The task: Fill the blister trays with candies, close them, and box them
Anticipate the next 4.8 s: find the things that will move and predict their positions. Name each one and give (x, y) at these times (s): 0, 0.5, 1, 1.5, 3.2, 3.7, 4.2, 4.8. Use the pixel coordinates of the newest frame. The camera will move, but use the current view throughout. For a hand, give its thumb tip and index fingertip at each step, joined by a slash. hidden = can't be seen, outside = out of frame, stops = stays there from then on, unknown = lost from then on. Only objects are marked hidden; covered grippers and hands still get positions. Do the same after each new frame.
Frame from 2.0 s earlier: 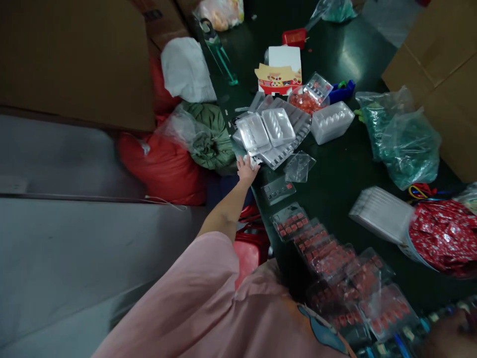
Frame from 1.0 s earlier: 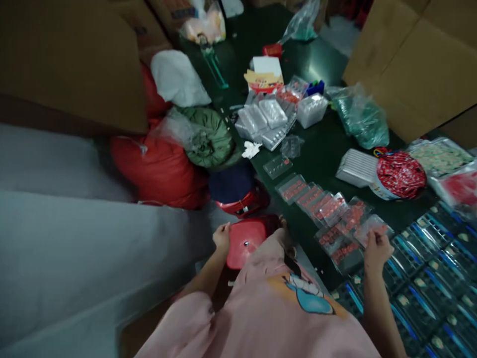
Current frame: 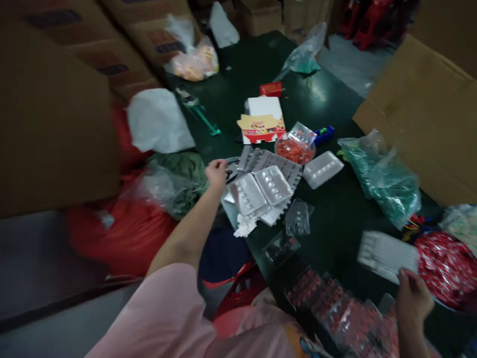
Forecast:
green cloth: (342, 154) (342, 154) (342, 154) (367, 152) outside outside outside (367, 212)
left hand: (225, 165)/(227, 164) (227, 144)/(228, 144) unknown
right hand: (401, 273)/(402, 275) (350, 182)/(348, 185) (344, 158)/(341, 155) (379, 145)/(383, 148) outside outside outside (450, 289)/(440, 265)

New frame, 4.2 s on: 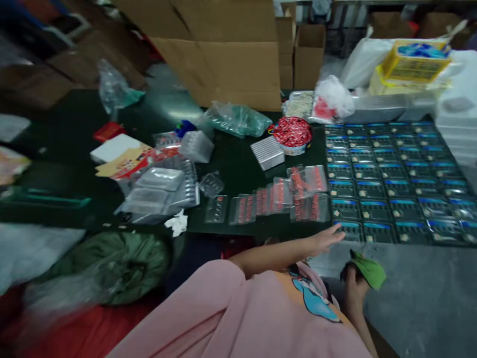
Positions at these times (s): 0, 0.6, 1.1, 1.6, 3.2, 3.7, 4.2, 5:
green cloth: (368, 270) (242, 147) (212, 131) (186, 117) (186, 117) (186, 117) (186, 117) hidden
left hand: (347, 242)/(347, 236) (219, 126)/(222, 124) unknown
right hand: (341, 263)/(332, 257) (247, 134)/(252, 131) (214, 145)/(215, 144) (270, 167)/(272, 165) (341, 189)/(339, 189) (332, 183)/(330, 181) (328, 182)/(325, 180) (359, 150)/(356, 151)

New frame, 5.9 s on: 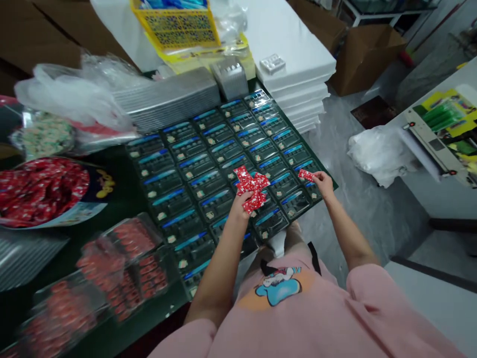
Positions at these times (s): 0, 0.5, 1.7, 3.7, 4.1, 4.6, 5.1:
bunch of red candy packets: (252, 188) (273, 185) (280, 189) (299, 190) (308, 177) (306, 159) (295, 160)
red candy packet: (307, 176) (298, 159) stops
left hand: (253, 193)/(252, 186) (276, 188)/(273, 184) (284, 191)/(282, 187) (302, 192)/(299, 189) (310, 180)/(308, 178) (307, 160)/(303, 160) (298, 159)/(294, 158)
right hand: (310, 177)/(311, 177) (303, 156)/(302, 154) (318, 168)/(316, 167) (328, 188)/(326, 190) (323, 170)/(316, 167) (310, 142)/(308, 145) (292, 135)/(291, 136)

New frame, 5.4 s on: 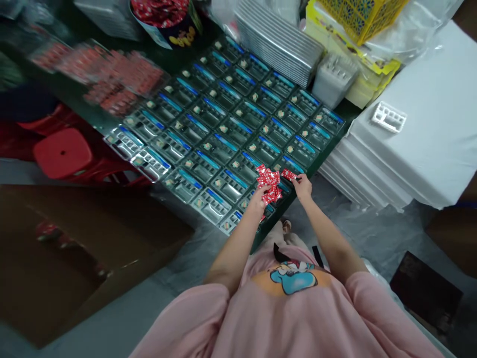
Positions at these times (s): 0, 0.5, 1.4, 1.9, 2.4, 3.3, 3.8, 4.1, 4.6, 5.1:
bunch of red candy packets: (268, 184) (280, 174) (281, 171) (290, 162) (289, 163) (301, 158) (299, 157) (293, 158) (283, 159) (285, 147)
red candy packet: hidden hidden hidden hidden hidden hidden hidden hidden (299, 124) (303, 107)
left hand: (271, 187)/(271, 183) (282, 177)/(280, 172) (284, 174)/(282, 170) (294, 167)/(292, 162) (294, 164)/(293, 158) (306, 156)/(303, 148) (304, 156)/(299, 147) (296, 155)/(293, 150) (286, 151)/(285, 147) (287, 141)/(286, 138)
right hand: (294, 180)/(297, 178) (291, 164)/(290, 167) (308, 158)/(306, 160) (294, 146)/(294, 151) (315, 135)/(314, 137) (323, 117)/(319, 118) (324, 122)/(320, 120) (297, 149)/(298, 149) (304, 117)/(301, 117) (303, 100)/(299, 101)

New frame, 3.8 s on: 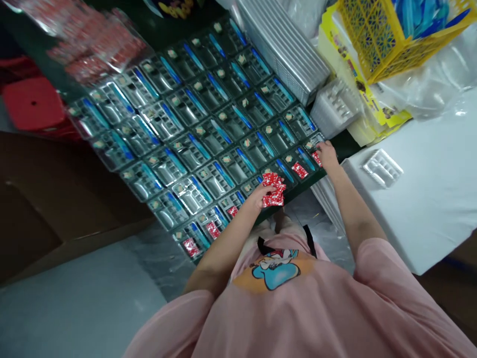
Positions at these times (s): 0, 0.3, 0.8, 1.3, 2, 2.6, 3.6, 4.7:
bunch of red candy packets: (273, 189) (266, 188) (255, 188) (262, 173) (265, 162) (265, 162) (248, 170) (233, 167)
red candy packet: hidden hidden (283, 153) (299, 129) stops
left hand: (277, 190)/(278, 177) (271, 186)/(271, 178) (259, 180)/(261, 175) (265, 168)/(267, 162) (265, 155)/(265, 151) (264, 163)/(266, 158) (249, 169)/(249, 163) (236, 164)/(231, 158)
right hand: (315, 153)/(312, 150) (272, 182)/(274, 181) (289, 148)/(288, 146) (300, 122)/(296, 121) (277, 162)/(278, 158) (273, 151)/(273, 153) (254, 156)/(254, 157) (246, 170)/(245, 164)

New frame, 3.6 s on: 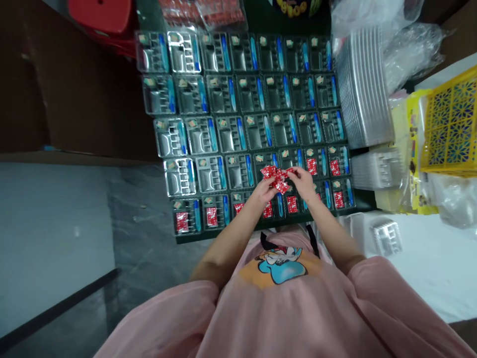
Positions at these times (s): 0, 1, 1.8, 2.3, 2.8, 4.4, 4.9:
bunch of red candy packets: (277, 178) (265, 170) (268, 163) (279, 161) (271, 163) (255, 166) (252, 179)
left hand: (276, 176)/(278, 170) (268, 168)/(267, 159) (273, 164)/(269, 154) (282, 159)/(282, 152) (272, 159)/(273, 157) (261, 165)/(259, 168) (257, 180)/(252, 176)
right hand: (290, 171)/(289, 171) (276, 179)/(277, 173) (331, 131)/(332, 126) (285, 164)/(285, 160) (309, 135)/(307, 132) (256, 155)/(256, 155) (252, 130)/(254, 127)

